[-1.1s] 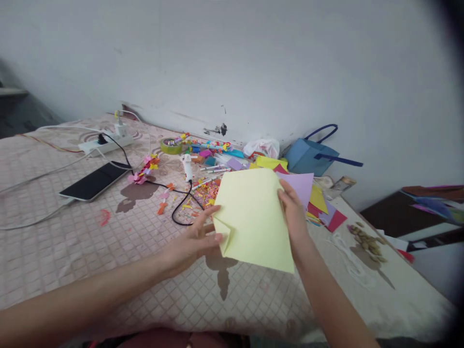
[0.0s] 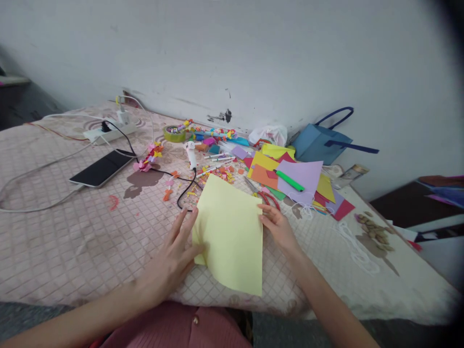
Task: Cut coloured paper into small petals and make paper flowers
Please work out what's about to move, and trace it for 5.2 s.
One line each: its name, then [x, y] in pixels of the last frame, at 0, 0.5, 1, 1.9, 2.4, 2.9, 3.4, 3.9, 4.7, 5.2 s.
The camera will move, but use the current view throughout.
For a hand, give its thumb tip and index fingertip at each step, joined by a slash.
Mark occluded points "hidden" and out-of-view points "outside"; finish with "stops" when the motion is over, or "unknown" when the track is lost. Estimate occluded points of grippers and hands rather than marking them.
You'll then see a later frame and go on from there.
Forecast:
pale yellow paper sheet: [231, 233] [219, 212] [214, 213] [214, 209] [214, 211] [215, 214] [215, 216] [223, 219] [203, 207] [208, 213]
left hand: [185, 254]/[201, 255] [182, 247]/[190, 249] [181, 242]/[188, 234] [183, 231]/[173, 238] [182, 240]/[180, 238] [183, 241]/[185, 245] [192, 250]/[201, 247] [167, 212]/[176, 212] [211, 239]/[213, 236] [170, 234]/[173, 237]
right hand: [259, 216]/[258, 207] [246, 196]/[245, 187] [240, 260]/[233, 238] [241, 235]/[251, 242] [249, 240]/[249, 240] [242, 247]/[238, 238] [237, 248]/[226, 249] [271, 234]/[266, 235] [226, 244]/[224, 246] [237, 251]/[233, 251]

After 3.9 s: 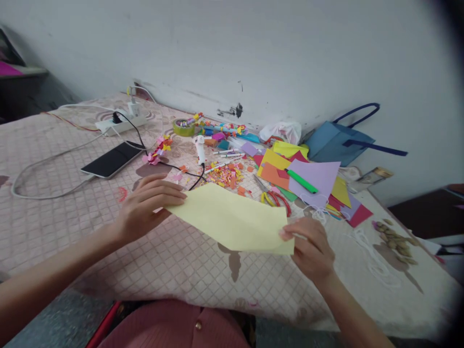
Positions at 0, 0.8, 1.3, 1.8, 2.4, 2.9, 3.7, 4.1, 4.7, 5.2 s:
pale yellow paper sheet: [232, 218] [211, 204] [216, 211] stops
left hand: [175, 208]/[183, 208] [218, 238]/[221, 235] [177, 230]/[179, 233] [180, 224]/[171, 230] [182, 225]/[171, 231] [181, 226]/[171, 231] [180, 227]/[178, 220] stops
right hand: [283, 237]/[278, 239] [234, 245]/[232, 246] [245, 252]/[241, 252] [243, 239]/[248, 246] [244, 240]/[249, 249] [244, 242]/[249, 250] [248, 245]/[250, 242] [248, 245]/[249, 236] [246, 244]/[249, 242] [248, 243]/[249, 249]

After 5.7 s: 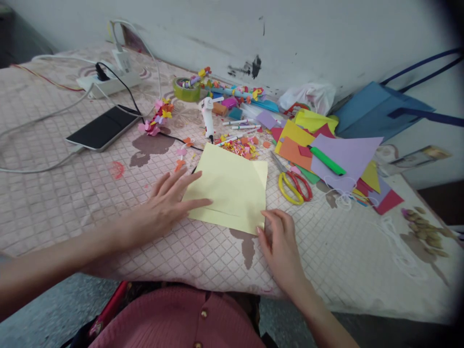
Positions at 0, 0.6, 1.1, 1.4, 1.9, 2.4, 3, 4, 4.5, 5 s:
pale yellow paper sheet: [229, 188] [230, 187] [230, 187] [231, 187] [229, 188] [231, 191] [229, 190] [229, 193] [229, 194] [229, 198]
left hand: [182, 205]/[209, 203] [187, 223]/[214, 221] [184, 219]/[217, 221] [184, 217]/[218, 221] [165, 217]/[206, 224] [144, 215]/[178, 209] [180, 263]/[206, 228] unknown
right hand: [263, 229]/[261, 213] [262, 229]/[259, 215] [227, 250]/[211, 233] [222, 257]/[210, 233] [241, 266]/[233, 238] [257, 270]/[254, 244] [261, 270]/[258, 243] [290, 244]/[282, 247] unknown

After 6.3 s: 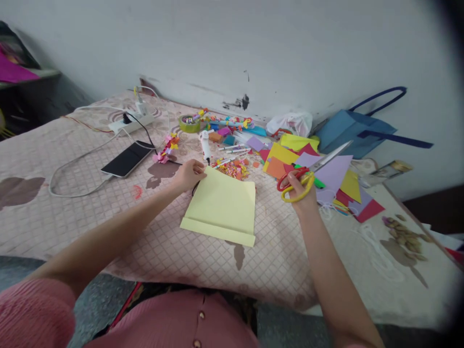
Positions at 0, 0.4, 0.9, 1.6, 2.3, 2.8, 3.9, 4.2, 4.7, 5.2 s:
scissors with red and yellow handles: [307, 175] [295, 191] [278, 216] [290, 258] [289, 261] [303, 241] stops
left hand: [206, 176]/[203, 169] [199, 176]/[197, 170] [209, 176]/[210, 173] [223, 232]/[226, 232] [225, 233]/[228, 232] [221, 218]/[224, 219] [202, 222]/[194, 225] [216, 239]/[225, 235] [225, 282]/[244, 259] [225, 282]/[244, 258]
right hand: [288, 174]/[291, 176] [283, 195]/[284, 192] [273, 220]/[274, 211] [288, 268]/[290, 253] [290, 271]/[293, 257] [307, 249]/[305, 234] [250, 243]/[255, 254] [250, 244]/[254, 253] [255, 248]/[256, 238] [250, 268]/[242, 249]

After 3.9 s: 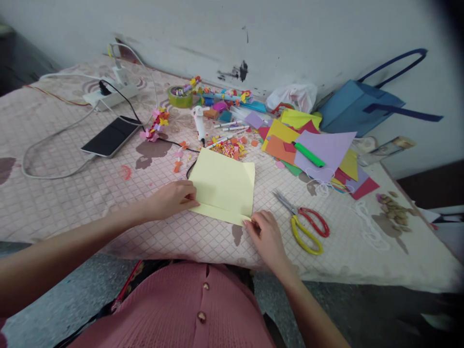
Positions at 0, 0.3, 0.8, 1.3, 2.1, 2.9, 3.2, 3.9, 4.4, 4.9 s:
pale yellow paper sheet: [220, 186] [220, 185] [222, 186] [222, 186] [223, 187] [223, 186] [222, 184] [222, 186] [220, 184] [200, 179]
left hand: [198, 202]/[189, 205] [213, 218]/[221, 214] [223, 257]/[241, 236] [222, 257]/[241, 235] [188, 250]/[209, 223] [204, 253]/[220, 220] [212, 257]/[229, 222] [182, 218]/[192, 199] [194, 188]/[194, 181] [173, 187]/[175, 179]
right hand: [247, 221]/[252, 231] [247, 222]/[251, 230] [252, 225]/[253, 216] [247, 244]/[239, 226] [248, 245]/[240, 226] [247, 244]/[243, 223] [228, 250]/[227, 221] [245, 250]/[241, 225] [244, 250]/[241, 226] [299, 228]/[308, 218]

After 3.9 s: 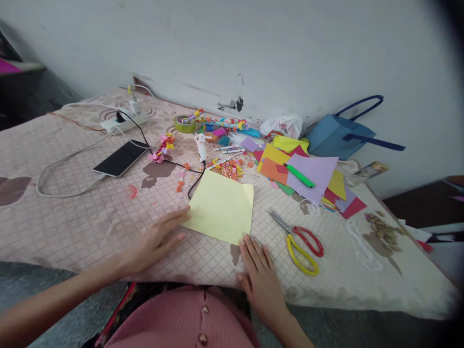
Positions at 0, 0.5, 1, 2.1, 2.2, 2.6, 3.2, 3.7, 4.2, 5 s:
pale yellow paper sheet: [221, 205] [220, 204] [202, 198] stops
scissors with red and yellow handles: [294, 238] [294, 238] [292, 236] [271, 240] [268, 239] [263, 240] stops
left hand: [184, 237]/[194, 218] [196, 207]/[196, 201] [177, 207]/[179, 198] [227, 223]/[225, 221] [225, 221]/[224, 222] [226, 220]/[224, 220] [219, 231]/[238, 227] [219, 231]/[238, 225] [219, 231]/[239, 225] [218, 230]/[237, 231]
right hand: [243, 271]/[240, 244] [242, 271]/[239, 245] [295, 247]/[303, 237] [273, 250]/[272, 234] [270, 249]/[270, 234] [268, 249]/[264, 234] [266, 248]/[263, 232] [267, 246]/[265, 232] stops

